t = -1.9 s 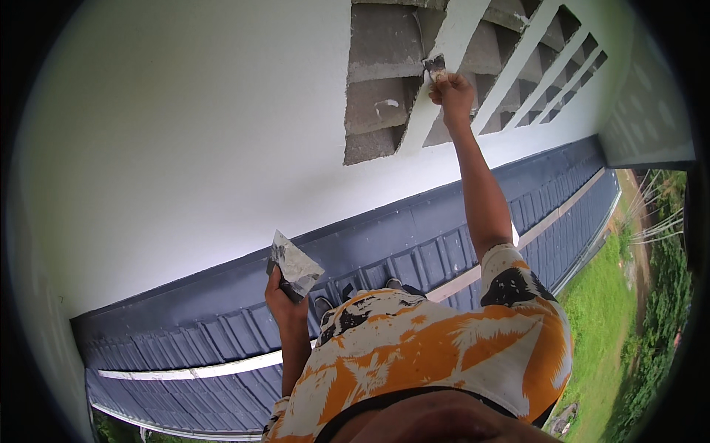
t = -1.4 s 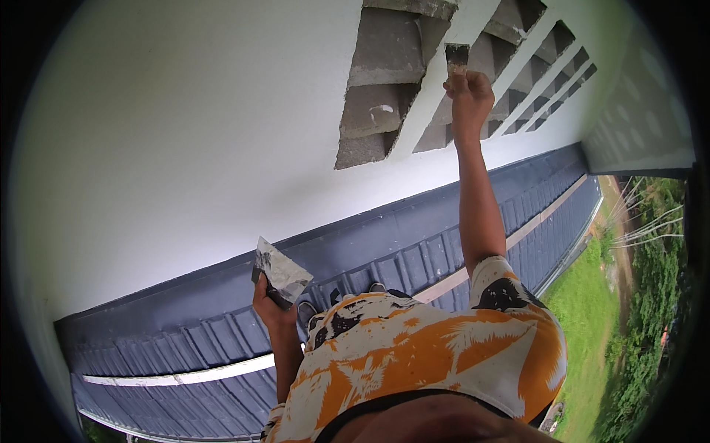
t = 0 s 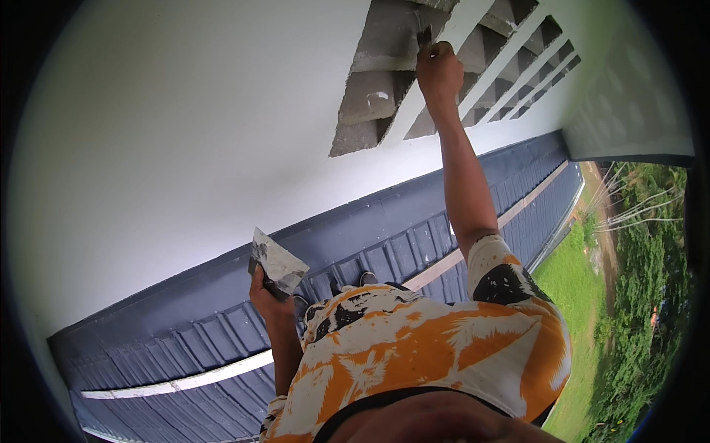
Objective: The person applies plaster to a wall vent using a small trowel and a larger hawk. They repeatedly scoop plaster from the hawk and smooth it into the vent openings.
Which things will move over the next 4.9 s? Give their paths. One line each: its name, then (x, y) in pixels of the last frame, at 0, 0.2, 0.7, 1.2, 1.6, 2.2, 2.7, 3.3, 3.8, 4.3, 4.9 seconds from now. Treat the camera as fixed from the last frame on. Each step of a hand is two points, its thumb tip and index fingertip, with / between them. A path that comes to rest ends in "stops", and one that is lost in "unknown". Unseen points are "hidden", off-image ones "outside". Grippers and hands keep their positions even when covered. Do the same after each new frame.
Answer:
small putty knife with wooden handle: (425, 41) (419, 20) (440, 51) (447, 45) (429, 57) (424, 52) (458, 32) (439, 53) (437, 63) (428, 117) (429, 156)
wide metal plaster scraper (hawk) with black grip: (276, 265) (272, 263) (267, 261) (274, 262) (272, 265) (270, 259) (278, 248) (305, 239) (302, 239) (306, 227) (302, 211)
left hand: (257, 266)/(261, 252) (254, 264)/(258, 249) (249, 262)/(254, 248) (254, 263)/(260, 248) (254, 267)/(258, 252) (253, 259)/(259, 245) (259, 246)/(267, 232) (287, 235)/(293, 225) (283, 234)/(289, 221) (288, 221)/(295, 209) (283, 202)/(285, 185)
right hand: (426, 47)/(431, 53) (418, 23)/(427, 32) (444, 58)/(445, 64) (451, 51)/(447, 59) (436, 68)/(432, 74) (422, 61)/(426, 65) (467, 41)/(461, 44) (448, 61)/(445, 68) (446, 70)/(442, 76) (437, 121)/(431, 122) (445, 147)/(440, 161)

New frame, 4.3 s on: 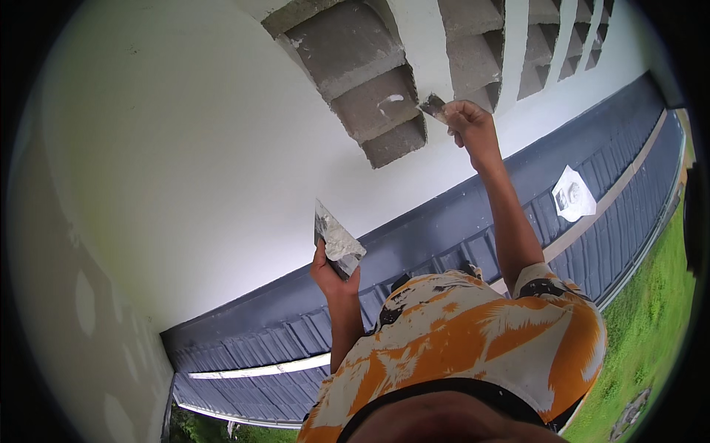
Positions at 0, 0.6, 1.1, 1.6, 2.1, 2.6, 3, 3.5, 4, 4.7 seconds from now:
small putty knife with wooden handle: (437, 110) (422, 162) (393, 190) (375, 219) (373, 193) (357, 194) (336, 211) (357, 22) (356, 10) (329, 20)
wide metal plaster scraper (hawk) with black grip: (337, 240) (323, 231) (325, 219) (321, 216) (296, 215) (287, 207) (295, 205) (248, 259) (259, 293) (267, 287)
left hand: (319, 238)/(326, 227) (302, 228)/(308, 212) (296, 216)/(301, 203) (296, 210)/(297, 199) (271, 217)/(274, 206) (260, 207)/(260, 194) (268, 202)/(268, 188) (230, 261)/(232, 250) (245, 295)/(248, 286) (253, 289)/(255, 280)
right hand: (447, 111)/(443, 113) (439, 147)/(440, 162) (422, 193)/(402, 188) (417, 212)/(385, 216) (396, 203)/(382, 195) (394, 202)/(367, 193) (381, 212)/(348, 209) (356, 43)/(364, 27) (344, 14)/(358, 0) (323, 38)/(331, 18)

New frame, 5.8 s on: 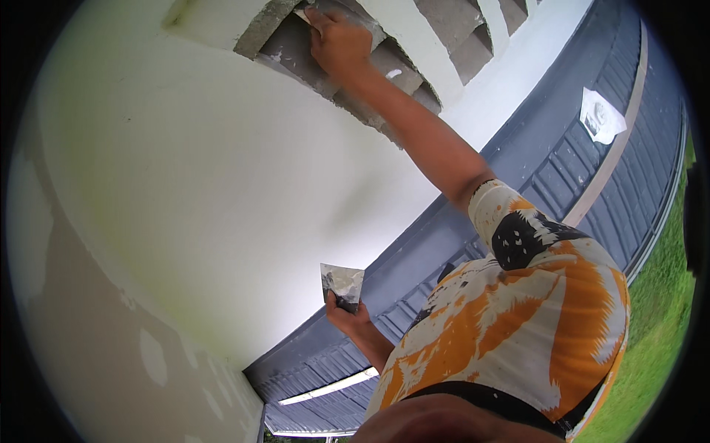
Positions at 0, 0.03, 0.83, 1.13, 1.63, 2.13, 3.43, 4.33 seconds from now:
small putty knife with wooden handle: (304, 13) (305, 10) (308, 4) (311, 3) outside (306, 1) (428, 232) (430, 167)
wide metal plaster scraper (hawk) with black grip: (342, 286) (342, 284) (354, 272) (357, 265) (352, 276) (350, 267) (352, 236) (360, 222)
left hand: (328, 293)/(330, 283) (328, 292)/(330, 282) (341, 280)/(342, 270) (342, 274)/(342, 263) (339, 282)/(340, 272) (335, 273)/(337, 262) (325, 238)/(322, 226) (336, 234)/(335, 218)
right hand: (312, 35)/(305, 20) (315, 31)/(308, 15) (336, 25)/(317, 7) (326, 24)/(315, 6) (311, 12)/outside (307, 19)/(306, 2) (460, 208)/(437, 223) (450, 160)/(433, 163)

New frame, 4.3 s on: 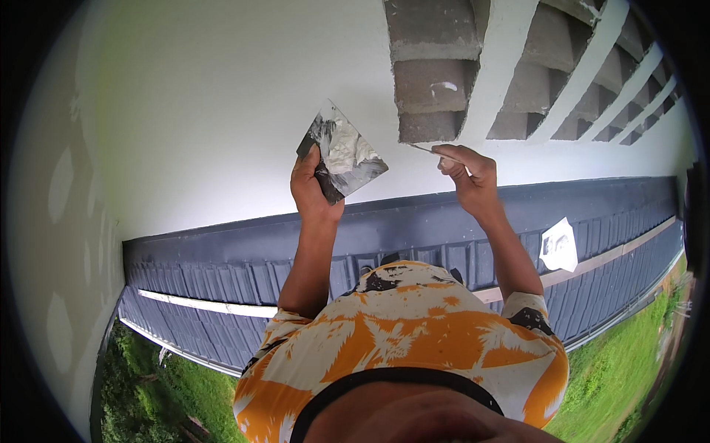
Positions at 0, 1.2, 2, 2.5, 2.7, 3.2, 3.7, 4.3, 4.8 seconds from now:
small putty knife with wooden handle: (430, 152) (400, 131) outside outside outside outside outside outside outside
wide metal plaster scraper (hawk) with black grip: (341, 153) (259, 117) (189, 65) (194, 65) (193, 66) (196, 64) stops
left hand: (316, 147)/(323, 135) (234, 102)/(250, 91) (183, 37)/(195, 37) (188, 36)/(202, 33) (186, 33)/(204, 30) (190, 31)/(207, 28) (192, 30)/(216, 17) stops
right hand: (447, 159)/(435, 151) (414, 148)/(401, 139) outside outside outside outside outside (440, 11)/outside (439, 13)/outside

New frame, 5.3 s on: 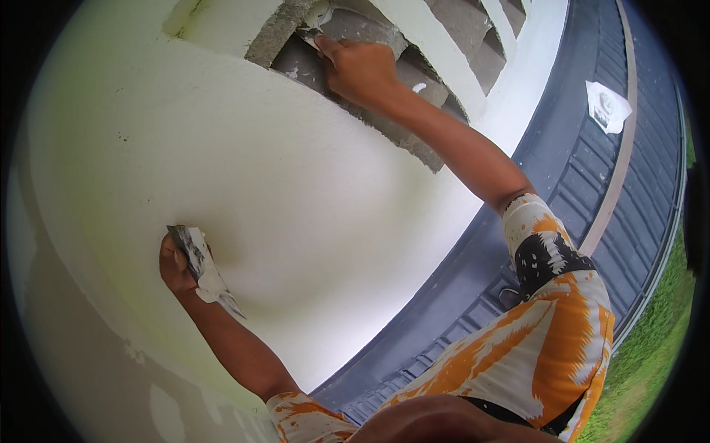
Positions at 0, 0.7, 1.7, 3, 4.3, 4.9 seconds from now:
small putty knife with wooden handle: (311, 38) (321, 12) (324, 26) (335, 11) (333, 8) (351, 28)
wide metal plaster scraper (hawk) with black grip: (202, 267) (201, 262) (203, 261) (210, 256) (216, 254) (217, 251)
left hand: (171, 253)/(183, 229) (170, 245)/(184, 224) (170, 244)/(187, 223) (178, 245)/(192, 220) (181, 245)/(196, 215) (184, 241)/(200, 212)
right hand: (335, 54)/(320, 37) (331, 42)/(311, 29) (335, 45)/(329, 31) (365, 32)/(343, 11) (365, 19)/(340, 9) (380, 32)/(353, 20)

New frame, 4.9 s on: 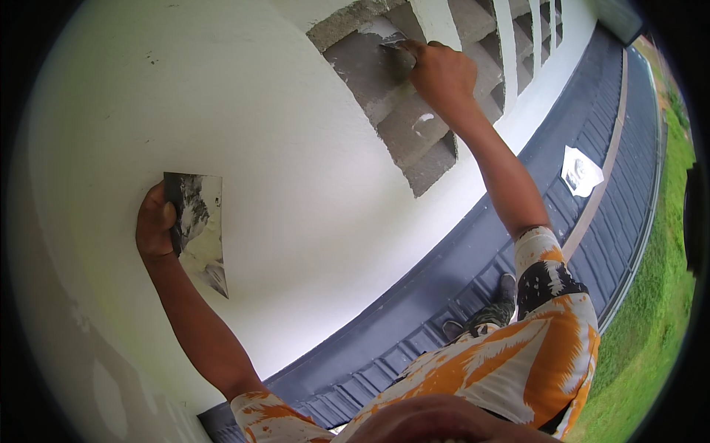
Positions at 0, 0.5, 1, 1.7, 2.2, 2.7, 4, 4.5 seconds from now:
small putty knife with wooden handle: (397, 43) (379, 26) (388, 39) (445, 120) (459, 163) (432, 162) hidden (359, 45)
wide metal plaster scraper (hawk) with black grip: (197, 225) (194, 222) (197, 223) (229, 199) (371, 220) (372, 235) (188, 199) (155, 185)
left hand: (165, 205)/(187, 177) (161, 201)/(185, 176) (164, 200)/(185, 175) (205, 176)/(219, 156) (329, 210)/(337, 191) (342, 219)/(344, 203) (145, 208)/(149, 181) (116, 185)/(118, 166)
right hand: (422, 57)/(402, 37) (402, 50)/(381, 29) (414, 52)/(397, 32) (470, 127)/(454, 133) (492, 174)/(464, 160) (474, 164)/(449, 161) (374, 69)/(364, 63) (372, 71)/(358, 55)

